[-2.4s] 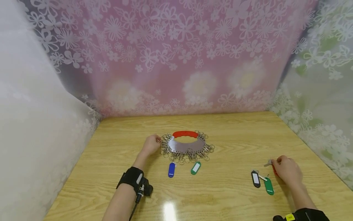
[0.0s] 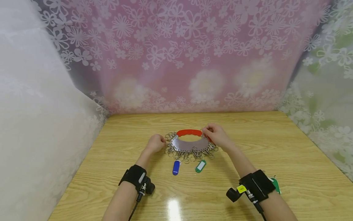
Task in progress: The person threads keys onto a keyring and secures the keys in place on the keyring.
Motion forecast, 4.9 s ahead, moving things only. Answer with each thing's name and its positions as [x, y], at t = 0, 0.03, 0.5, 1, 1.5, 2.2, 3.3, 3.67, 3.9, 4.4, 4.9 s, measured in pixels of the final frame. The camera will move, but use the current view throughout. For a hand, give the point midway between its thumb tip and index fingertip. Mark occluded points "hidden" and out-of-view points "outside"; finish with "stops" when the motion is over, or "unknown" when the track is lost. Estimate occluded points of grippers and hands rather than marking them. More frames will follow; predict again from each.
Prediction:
key with red tag: [209, 139] [208, 139] [201, 141] [195, 143] [191, 145] [191, 145] [192, 144] [192, 144] [190, 145] [183, 145] [181, 146]
left hand: [168, 145] [168, 145] [169, 143] [168, 144] [166, 145] [166, 145] [175, 141] stops
right hand: [205, 132] [204, 132] [198, 135] [192, 138] [189, 140] [189, 141] [189, 138] [190, 139] [188, 140] [181, 139] [178, 138]

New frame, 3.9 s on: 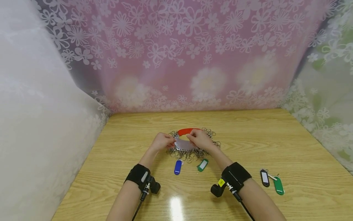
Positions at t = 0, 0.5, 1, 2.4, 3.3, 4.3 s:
key with red tag: [192, 143] [185, 143] [183, 144] [181, 145] stops
right hand: [190, 138] [183, 137] [180, 137] stops

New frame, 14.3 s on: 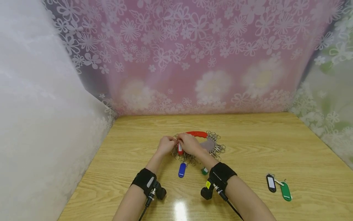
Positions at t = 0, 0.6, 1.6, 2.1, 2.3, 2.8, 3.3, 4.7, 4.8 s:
key with red tag: [180, 148] [181, 148] [181, 148] [181, 149] [181, 149] [179, 147] [170, 154] [170, 162] [170, 162]
left hand: [179, 143] [180, 144] [180, 144] [180, 143] [179, 143] [177, 143] [173, 148] [175, 141] [174, 141]
right hand: [179, 140] [180, 140] [181, 141] [180, 141] [180, 142] [178, 139] [175, 148] [225, 160] [241, 159]

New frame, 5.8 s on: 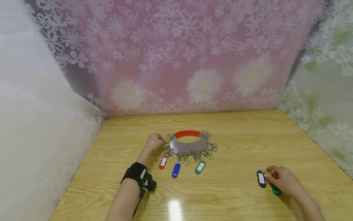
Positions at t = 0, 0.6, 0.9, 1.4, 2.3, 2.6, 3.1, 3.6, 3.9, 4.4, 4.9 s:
key with green tag: [275, 187] [274, 190] [277, 191] [282, 189] [256, 143] [215, 140] [186, 140] [180, 142] [174, 144] stops
left hand: [168, 142] [167, 141] [167, 141] [167, 141] [170, 138] [174, 139] stops
right hand: [267, 174] [271, 177] [273, 177] [282, 178] [251, 131] [209, 131] [181, 134] [176, 135] stops

